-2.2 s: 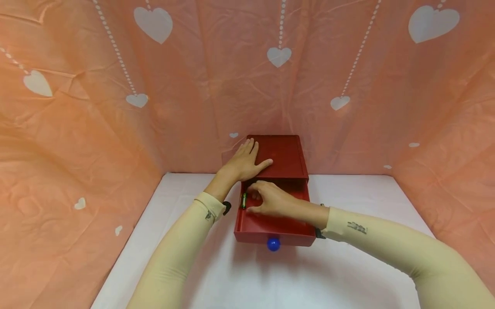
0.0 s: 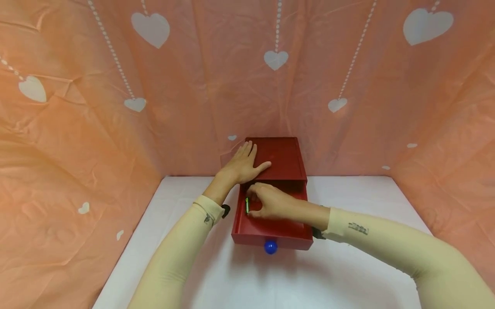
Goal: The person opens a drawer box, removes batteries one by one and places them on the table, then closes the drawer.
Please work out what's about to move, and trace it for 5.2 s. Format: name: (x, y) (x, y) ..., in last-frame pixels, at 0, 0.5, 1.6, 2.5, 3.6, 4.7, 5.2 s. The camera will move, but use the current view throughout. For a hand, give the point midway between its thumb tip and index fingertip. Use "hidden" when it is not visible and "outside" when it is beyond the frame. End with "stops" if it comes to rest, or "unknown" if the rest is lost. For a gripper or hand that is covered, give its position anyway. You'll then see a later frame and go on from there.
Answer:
green battery: (247, 205) (255, 203) (279, 191) (309, 183) (323, 190) (329, 204) (328, 208)
right hand: (245, 207) (253, 205) (278, 194) (308, 186) (322, 193) (326, 207) (326, 210)

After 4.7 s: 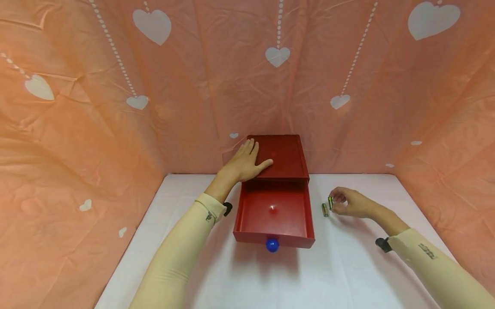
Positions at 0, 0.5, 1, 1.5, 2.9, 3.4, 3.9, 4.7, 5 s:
right hand: (328, 206) (328, 208) (328, 211) (328, 212) (327, 204) (322, 201) (317, 201) (309, 212) (304, 221)

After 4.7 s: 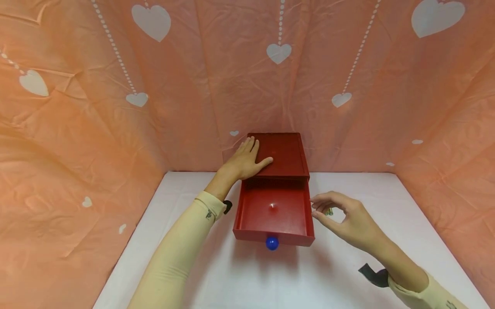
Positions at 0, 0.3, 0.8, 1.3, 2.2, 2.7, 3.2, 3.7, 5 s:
red drawer with blue knob: (274, 212) (274, 212) (274, 212) (274, 212) (274, 212) (274, 212) (274, 212) (275, 207) (276, 198)
right hand: (309, 210) (305, 219) (295, 240) (288, 259) (270, 265) (269, 259) (269, 255) (272, 249) (272, 227)

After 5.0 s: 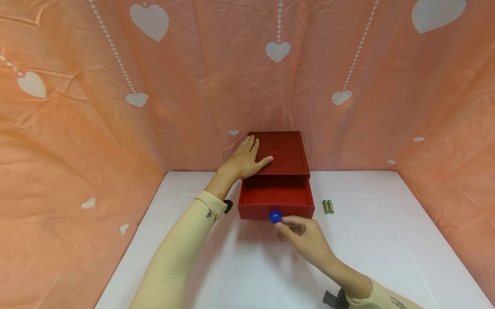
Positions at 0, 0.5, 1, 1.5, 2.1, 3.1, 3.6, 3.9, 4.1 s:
red drawer with blue knob: (276, 197) (276, 193) (276, 189) (275, 185) stops
right hand: (272, 227) (272, 217) (272, 206) (271, 197) (271, 192) (276, 201) (273, 207) stops

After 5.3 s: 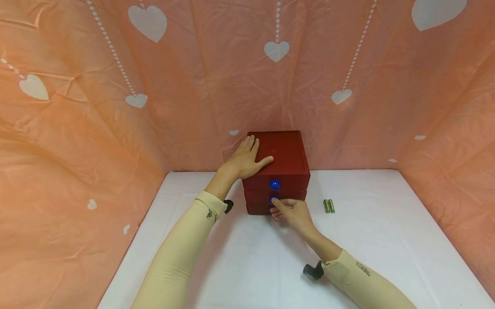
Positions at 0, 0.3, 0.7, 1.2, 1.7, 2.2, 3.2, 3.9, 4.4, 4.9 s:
red drawer with blue knob: (275, 198) (275, 198) (275, 200) (276, 204) (275, 206) (275, 208) (276, 213) (276, 216) (276, 219) (276, 220)
right hand: (270, 203) (270, 203) (270, 207) (270, 212) (270, 219) (271, 227) (272, 239) (273, 246) (273, 253) (273, 257)

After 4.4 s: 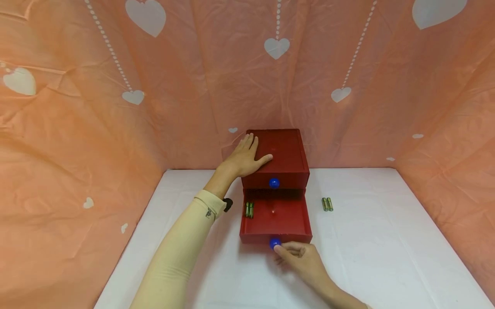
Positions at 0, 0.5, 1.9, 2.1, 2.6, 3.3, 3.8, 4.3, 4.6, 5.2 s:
right hand: (272, 251) (272, 255) (272, 268) (272, 273) (274, 260) (266, 226) (261, 219) (255, 216) stops

